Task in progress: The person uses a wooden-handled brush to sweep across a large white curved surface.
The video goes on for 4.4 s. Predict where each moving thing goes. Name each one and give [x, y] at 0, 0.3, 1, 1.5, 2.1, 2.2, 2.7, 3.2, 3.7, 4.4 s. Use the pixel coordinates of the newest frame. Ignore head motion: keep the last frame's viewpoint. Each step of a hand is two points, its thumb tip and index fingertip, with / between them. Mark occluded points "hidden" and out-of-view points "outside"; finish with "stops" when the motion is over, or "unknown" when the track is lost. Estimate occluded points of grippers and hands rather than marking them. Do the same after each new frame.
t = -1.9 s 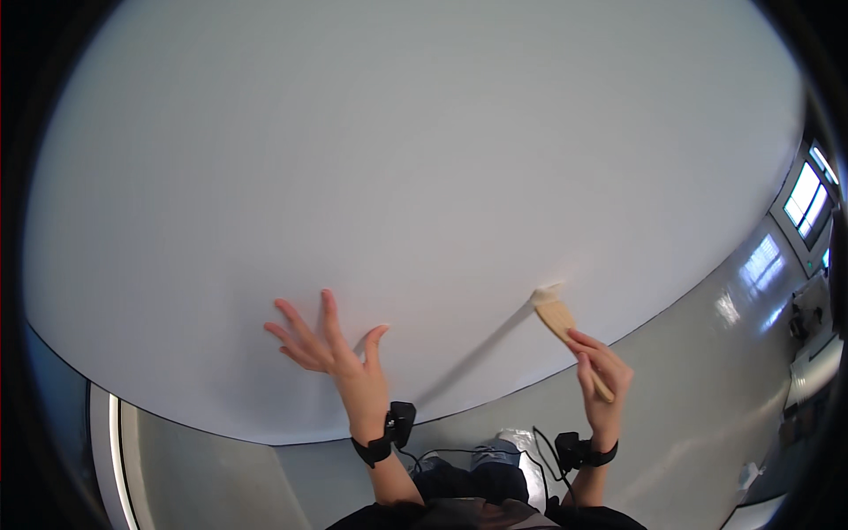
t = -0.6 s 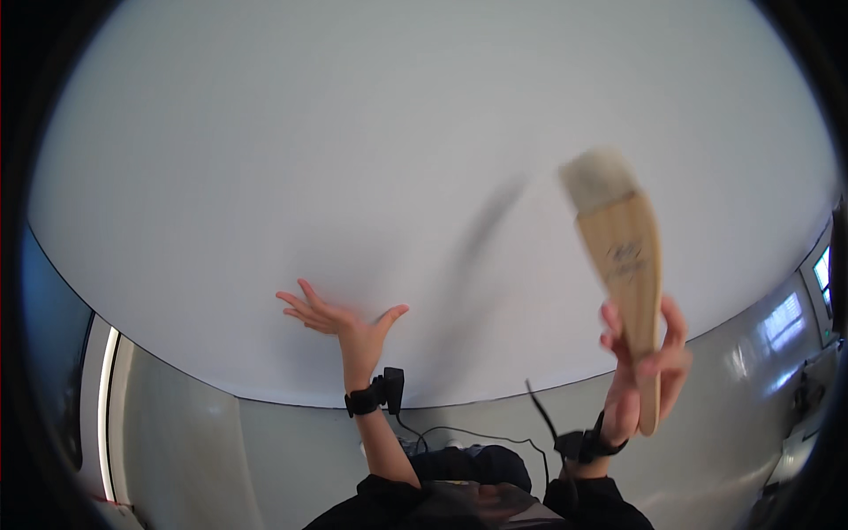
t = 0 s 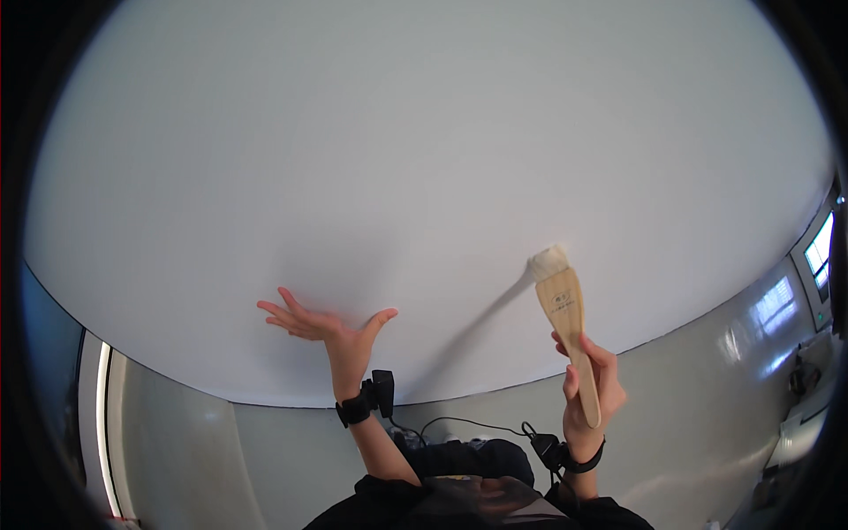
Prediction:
wooden-handled flat brush: [570, 326] [593, 339] [584, 330] [648, 282] [549, 346] [574, 332] [553, 339] [625, 299] [544, 356] [569, 348]
right hand: [562, 360]/[580, 335] [616, 364]/[619, 353] [581, 342]/[590, 348] [651, 313]/[652, 316] [556, 355]/[569, 358] [586, 352]/[599, 353] [562, 353]/[576, 350] [622, 337]/[630, 334] [551, 364]/[563, 363] [575, 356]/[585, 358]

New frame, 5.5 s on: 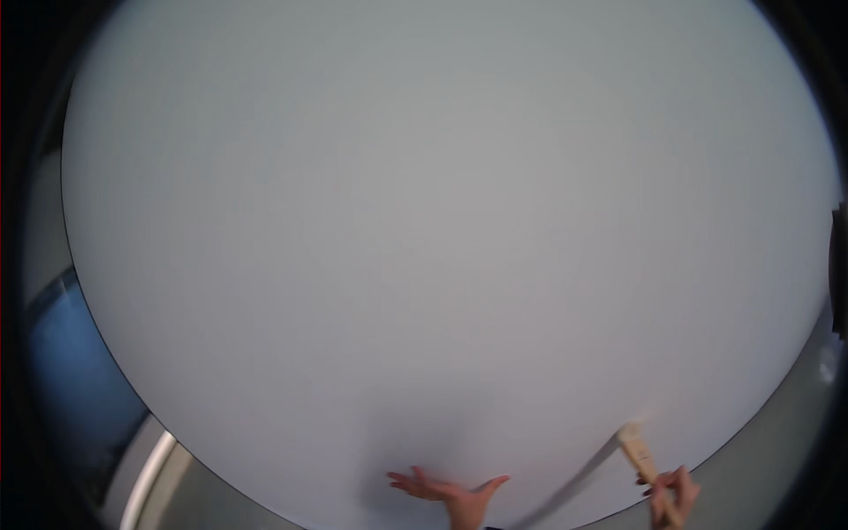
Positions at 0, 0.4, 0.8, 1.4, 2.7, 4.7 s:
wooden-handled flat brush: [645, 468] [623, 481] [693, 367] [597, 465] [620, 486] [683, 493]
left hand: [502, 473]/[412, 463] [480, 460]/[384, 440] [423, 455]/[335, 459] [467, 463]/[389, 448] outside/[400, 497] [518, 476]/[447, 471]
right hand: [650, 490]/[654, 484] [636, 491]/[649, 487] [685, 414]/[700, 395] [596, 494]/[609, 482] [640, 504]/[643, 493] [693, 505]/[694, 502]

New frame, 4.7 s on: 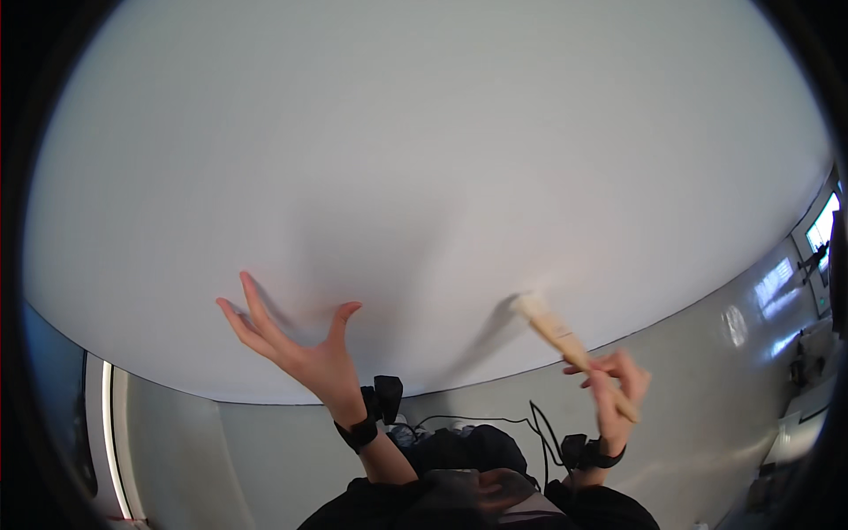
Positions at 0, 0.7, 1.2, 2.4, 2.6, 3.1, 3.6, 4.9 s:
wooden-handled flat brush: [574, 352] [511, 320] [564, 271] [548, 315] [564, 326] [543, 282] [485, 284] [489, 333]
left hand: [349, 292]/[248, 272] [362, 292]/[255, 284] [374, 292]/[262, 289] [383, 289]/[266, 292] [372, 288]/[262, 290] [332, 276]/[253, 273] [376, 281]/[295, 269] [389, 292]/[295, 284]
right hand: [588, 372]/[591, 370] [518, 330]/[523, 334] [562, 307]/[575, 295] [551, 326]/[558, 326] [565, 338]/[566, 340] [545, 295]/[552, 292] [484, 322]/[495, 304] [494, 350]/[500, 341]

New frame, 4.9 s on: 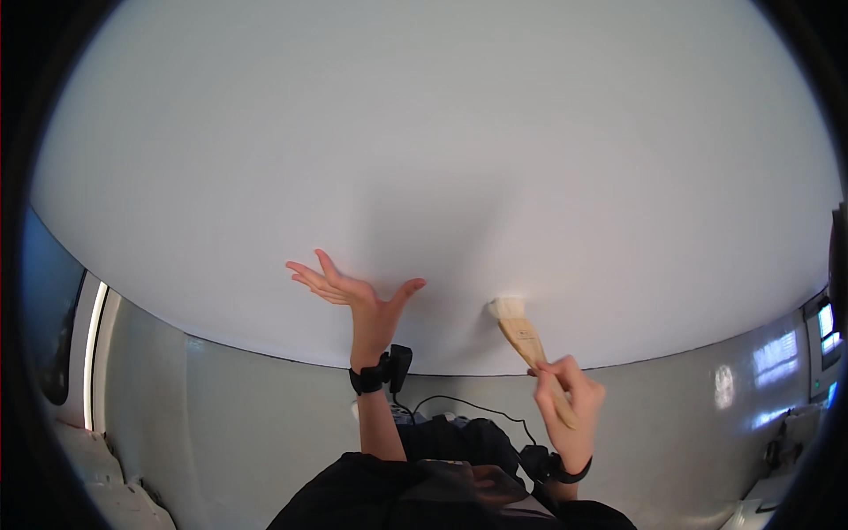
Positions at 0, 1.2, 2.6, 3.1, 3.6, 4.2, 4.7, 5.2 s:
wooden-handled flat brush: [533, 356] [457, 387] [320, 379] [321, 389] [338, 385] [341, 386] [351, 384] [348, 385]
left hand: [424, 279]/[312, 248] [437, 300]/[362, 258] [297, 357]/[284, 347] unknown
right hand: [533, 378]/[542, 369] [455, 403]/[462, 402] [325, 387]/[322, 387] [322, 398]/[325, 396] [341, 391]/[342, 396] [340, 398]/[346, 396] [355, 387]/[357, 392] [353, 394]/[353, 393]

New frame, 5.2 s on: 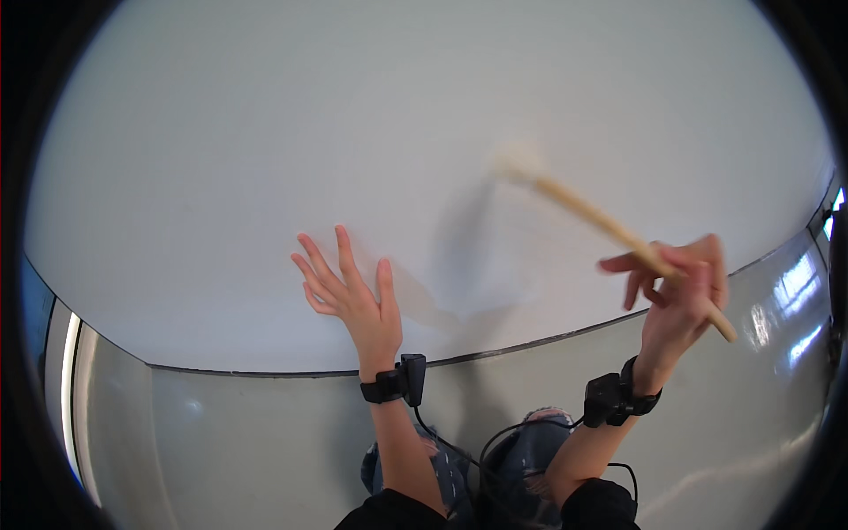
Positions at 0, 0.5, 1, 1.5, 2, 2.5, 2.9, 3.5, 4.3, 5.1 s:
wooden-handled flat brush: [620, 236] [592, 262] [669, 221] [626, 230] [576, 272] [634, 221] [587, 277] [638, 253] [670, 238] [601, 210]
right hand: [662, 247]/[640, 264] [606, 244]/[615, 266] [694, 251]/[670, 256] [650, 240]/[647, 258] [586, 254]/[602, 271] [649, 222]/[654, 248] [593, 261]/[603, 280] [647, 242]/[649, 263] [685, 232]/[689, 255] [607, 218]/[619, 237]

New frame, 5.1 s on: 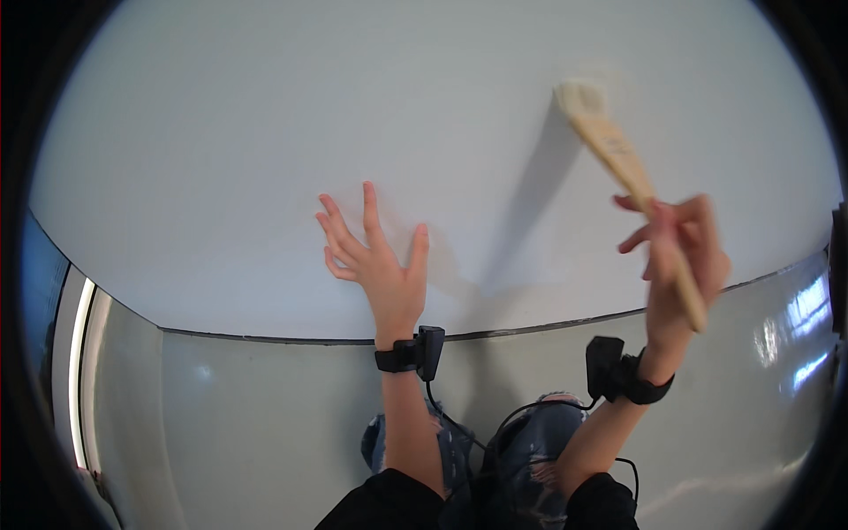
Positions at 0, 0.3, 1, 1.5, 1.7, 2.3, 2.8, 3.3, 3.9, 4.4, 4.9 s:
wooden-handled flat brush: [640, 192] [609, 232] [582, 196] [478, 279] [531, 270] [508, 269] [666, 206] [623, 259] [580, 266] [688, 216] [633, 264]
right hand: [645, 201]/[655, 223] [609, 231]/[634, 248] [583, 219]/[605, 232] [469, 258]/[491, 271] [522, 258]/[547, 277] [505, 246]/[531, 259] [676, 208]/[682, 232] [627, 237]/[647, 272] [573, 245]/[600, 268] [706, 213]/[698, 241] [644, 235]/[649, 271]

